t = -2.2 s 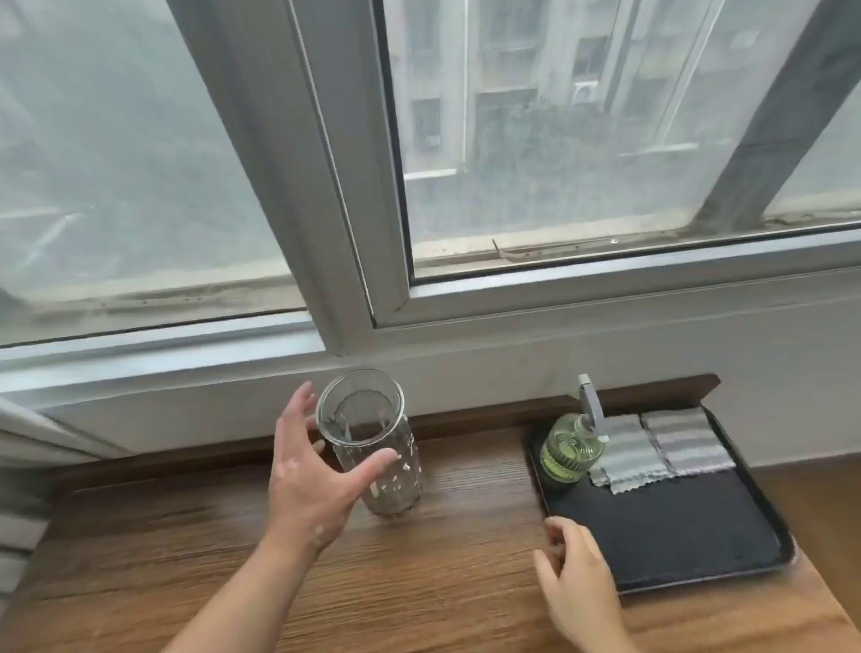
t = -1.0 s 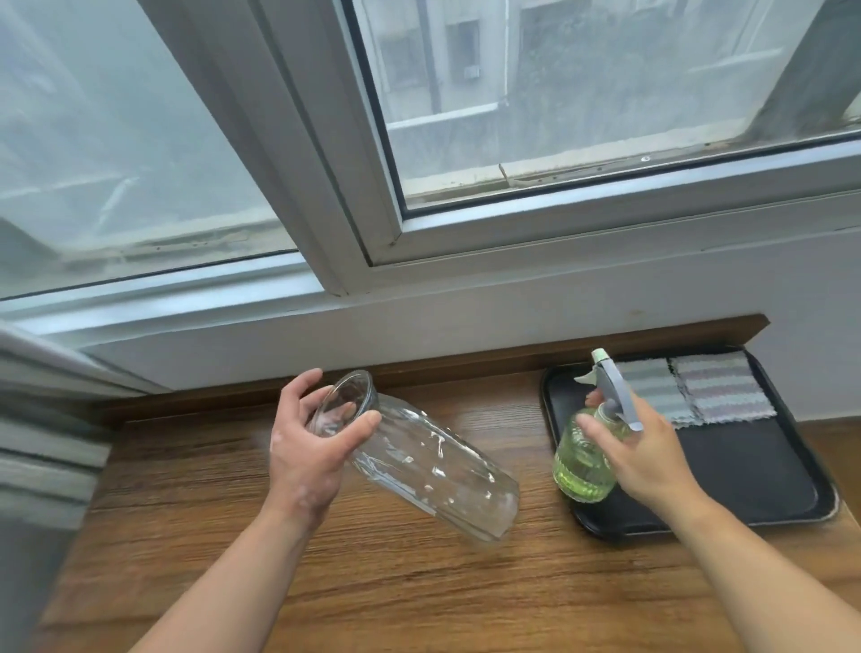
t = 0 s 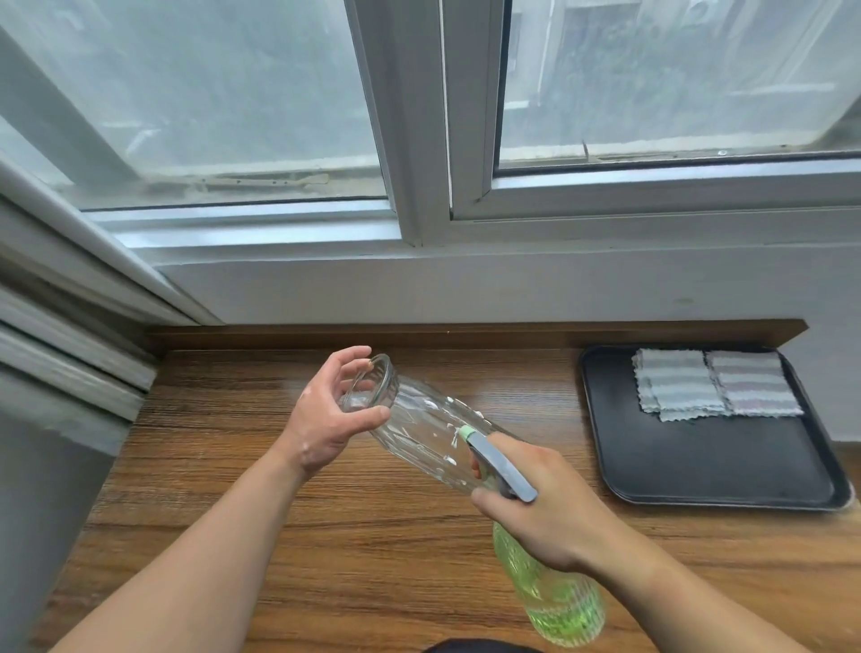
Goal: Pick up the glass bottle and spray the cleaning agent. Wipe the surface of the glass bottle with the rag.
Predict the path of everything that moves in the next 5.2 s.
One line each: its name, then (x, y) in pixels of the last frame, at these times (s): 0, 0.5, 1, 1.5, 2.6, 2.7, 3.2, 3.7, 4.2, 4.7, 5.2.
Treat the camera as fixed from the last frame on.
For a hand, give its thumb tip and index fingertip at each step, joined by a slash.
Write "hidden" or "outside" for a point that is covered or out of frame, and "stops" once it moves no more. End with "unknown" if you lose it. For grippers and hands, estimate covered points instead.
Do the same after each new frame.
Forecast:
clear glass bottle: (441, 432) (446, 440) (450, 442) (452, 447) (454, 441) (455, 440) (476, 417) (487, 403) (497, 388) (492, 387) (487, 392)
green spray bottle: (538, 559) (569, 582) (589, 593) (622, 613) (609, 548) (610, 552) (674, 425) (646, 367) (628, 374) stops
left hand: (392, 413)/(374, 351) (387, 417)/(372, 354) (389, 418)/(376, 353) (390, 421)/(378, 354) (394, 418)/(382, 349) (396, 417)/(384, 349) (412, 400)/(396, 332) (424, 389)/(400, 325) (436, 379)/(412, 321) (426, 375)/(410, 319) (427, 385)/(397, 330)
right hand: (479, 487)/(491, 479) (515, 520)/(514, 502) (532, 524)/(531, 510) (563, 534)/(563, 526) (549, 477)/(546, 473) (551, 480)/(549, 476) (663, 381)/(655, 354) (649, 328)/(654, 314) (614, 343)/(641, 329) (697, 402)/(690, 381) (678, 406)/(678, 396)

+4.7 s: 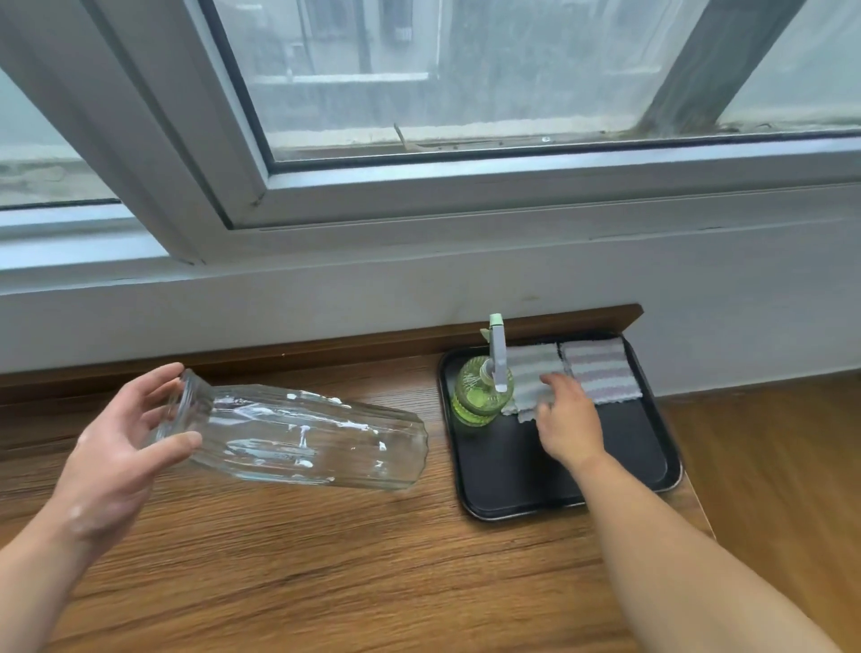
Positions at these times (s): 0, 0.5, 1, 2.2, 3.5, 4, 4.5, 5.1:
clear glass bottle: (303, 435) (296, 443) (285, 476) (258, 517) (242, 527) (243, 533) (248, 535) (251, 536)
pale green striped rag: (535, 377) (532, 392) (503, 493) (209, 502) (330, 505) (331, 498) (254, 524) (249, 522)
left hand: (194, 443)/(184, 364) (187, 462)/(170, 379) (177, 496)/(171, 410) (162, 531)/(146, 449) (152, 553)/(139, 464) (154, 554)/(138, 469) (153, 559)/(126, 481) (149, 566)/(132, 480)
right hand: (548, 401)/(543, 378) (534, 405)/(535, 393) (513, 489)/(496, 462) (231, 512)/(201, 489) (355, 495)/(336, 470) (348, 503)/(334, 471) (278, 540)/(262, 500) (279, 546)/(254, 505)

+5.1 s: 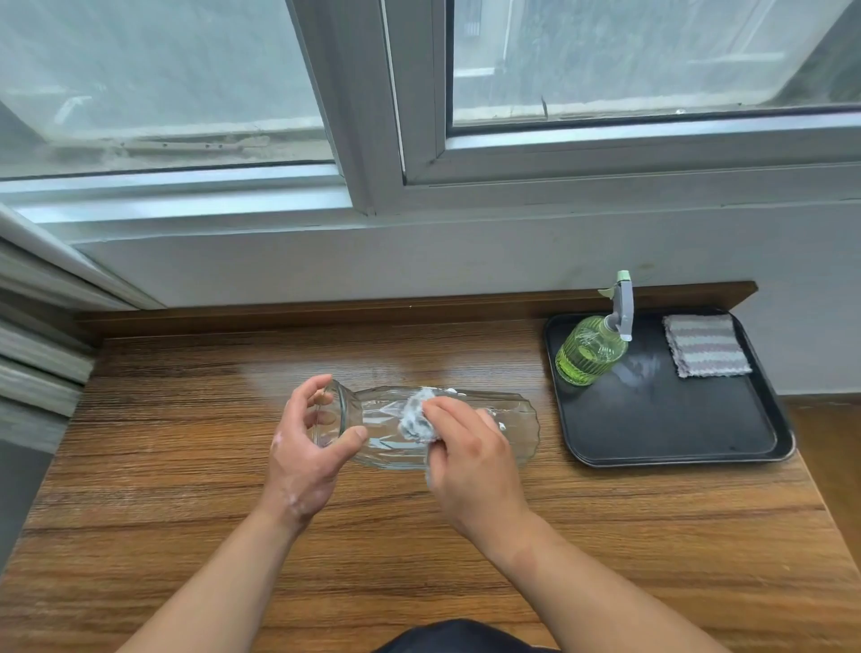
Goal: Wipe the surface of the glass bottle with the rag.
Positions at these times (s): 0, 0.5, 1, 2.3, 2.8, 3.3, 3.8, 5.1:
clear glass bottle: (428, 427) (426, 429) (426, 428) (420, 435) (424, 434) (416, 438) (404, 437) (429, 443)
pale green striped rag: (421, 419) (533, 418) (470, 421) (517, 428) (390, 422) (521, 410) (435, 437) (399, 431)
left hand: (365, 432)/(334, 375) (363, 437)/(334, 380) (362, 428)/(335, 373) (362, 443)/(328, 386) (368, 469)/(330, 385) (357, 466)/(322, 389) (362, 465)/(328, 393) (363, 486)/(336, 405)
right hand: (441, 443)/(421, 408) (541, 414)/(527, 394) (487, 428)/(467, 399) (533, 435)/(519, 409) (417, 443)/(392, 409) (527, 405)/(515, 393) (463, 416)/(467, 368) (374, 445)/(372, 408)

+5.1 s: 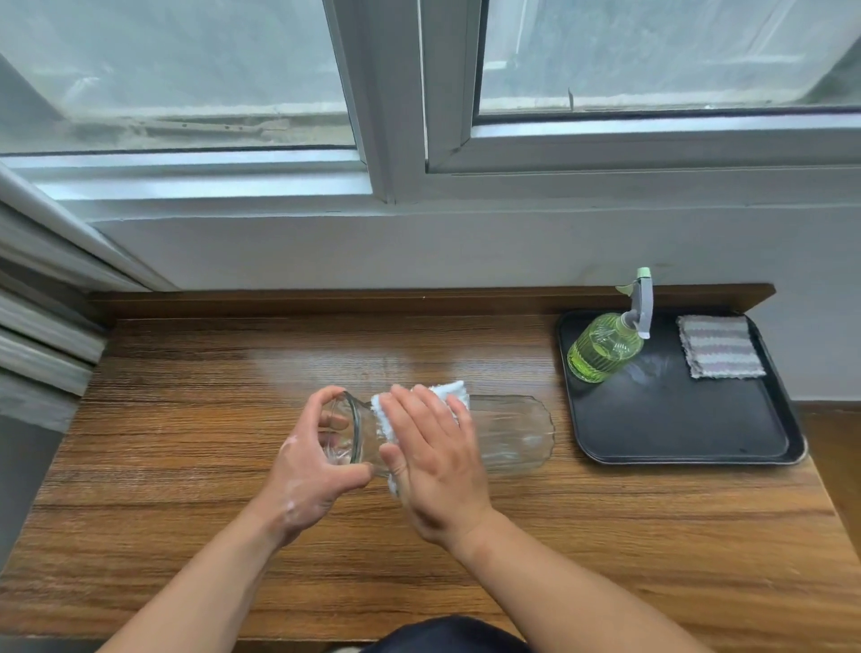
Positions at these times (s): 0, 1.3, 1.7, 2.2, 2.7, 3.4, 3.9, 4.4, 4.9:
clear glass bottle: (444, 434) (444, 443) (447, 454) (447, 459) (447, 454) (443, 452) (446, 452) (448, 446) (447, 442)
pale green striped rag: (414, 420) (556, 407) (408, 445) (463, 442) (497, 442) (547, 439) (515, 439) (385, 439) (535, 442)
left hand: (377, 473)/(352, 392) (379, 488)/(350, 395) (371, 484)/(359, 403) (373, 493)/(359, 416) (377, 488)/(360, 405) (370, 494)/(356, 410) (373, 491)/(357, 407) (378, 478)/(364, 403) (377, 472)/(368, 398)
right hand: (390, 433)/(387, 397) (570, 383)/(548, 373) (415, 431)/(404, 407) (450, 454)/(442, 422) (484, 457)/(475, 421) (559, 435)/(548, 412) (519, 436)/(518, 418) (386, 486)/(377, 433) (543, 456)/(537, 413)

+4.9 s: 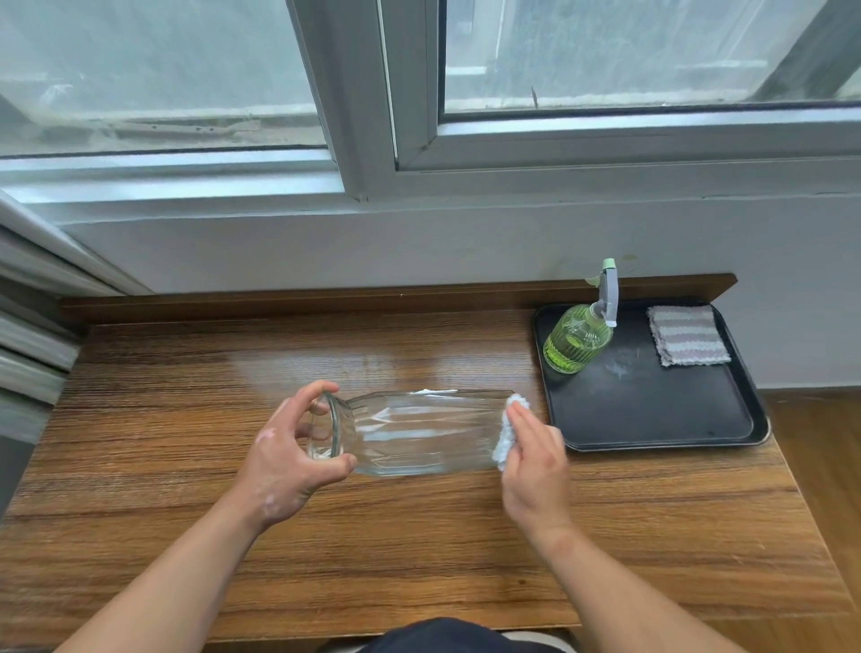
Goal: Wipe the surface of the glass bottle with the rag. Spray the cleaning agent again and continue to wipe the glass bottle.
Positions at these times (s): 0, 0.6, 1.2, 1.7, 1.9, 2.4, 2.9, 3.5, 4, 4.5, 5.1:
clear glass bottle: (422, 432) (419, 436) (422, 430) (438, 418) (440, 417) (442, 419) (431, 413) (409, 400) stops
green spray bottle: (580, 333) (580, 333) (580, 333) (580, 333) (580, 333) (578, 330) (580, 423) (520, 525) (495, 553) (551, 530) (600, 347)
pale green striped rag: (510, 431) (431, 449) (552, 441) (590, 424) stops
left hand: (354, 464)/(343, 392) (345, 471)/(334, 397) (351, 472)/(327, 396) (372, 461)/(348, 391) (381, 472)/(349, 392) (376, 444)/(344, 397) (356, 456)/(339, 383) (346, 447)/(309, 371) (344, 462)/(319, 380) (345, 465)/(320, 381) (340, 471)/(319, 384)
right hand: (518, 444)/(512, 403) (445, 463)/(430, 423) (571, 441)/(556, 407) (589, 407)/(607, 381) (572, 341)/(620, 303) (571, 313)/(582, 302) (575, 377)/(556, 350) (485, 474)/(472, 457) (446, 498)/(448, 486) (505, 473)/(501, 462) (604, 318)/(607, 277)

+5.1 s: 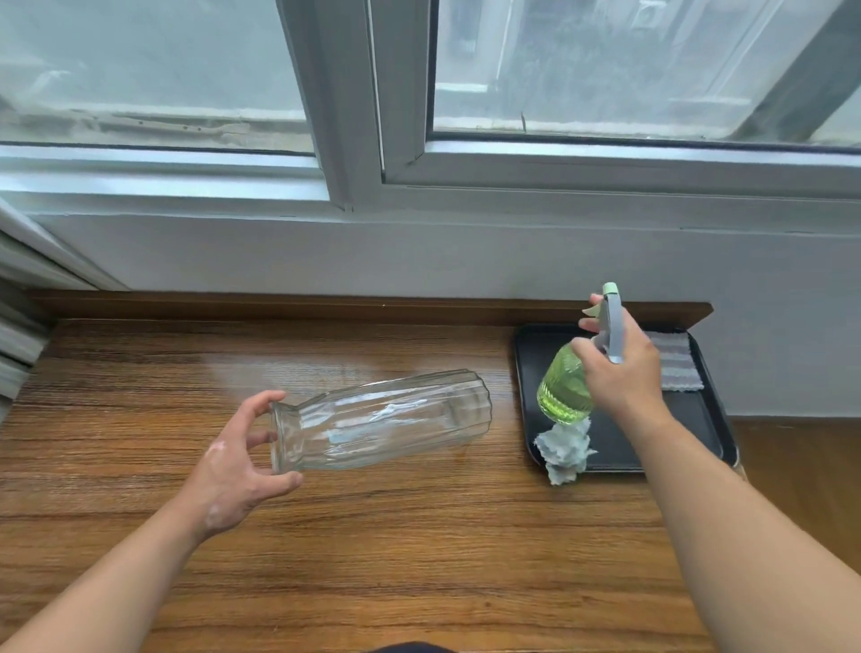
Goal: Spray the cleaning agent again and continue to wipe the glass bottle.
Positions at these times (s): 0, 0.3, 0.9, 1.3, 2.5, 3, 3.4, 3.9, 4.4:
green spray bottle: (574, 370) (559, 357) stops
pale green striped rag: (565, 448) (565, 448) (560, 438) (540, 433) (406, 417) (399, 420) (407, 422) (416, 422) (399, 427)
left hand: (306, 484)/(290, 393) (312, 484)/(293, 388) (319, 481)/(303, 384) (327, 461)/(302, 392) (333, 456)/(308, 400) (341, 457)/(311, 402) (346, 462)/(317, 398) (337, 473)/(315, 408) (329, 475)/(309, 412)
right hand: (580, 341)/(585, 301) (561, 315)/(568, 308) (549, 440)/(577, 422) (553, 435)/(541, 395) (417, 435)/(408, 399) (414, 439)/(403, 397) (426, 434)/(415, 395) (433, 438)/(422, 396) (408, 450)/(392, 412)

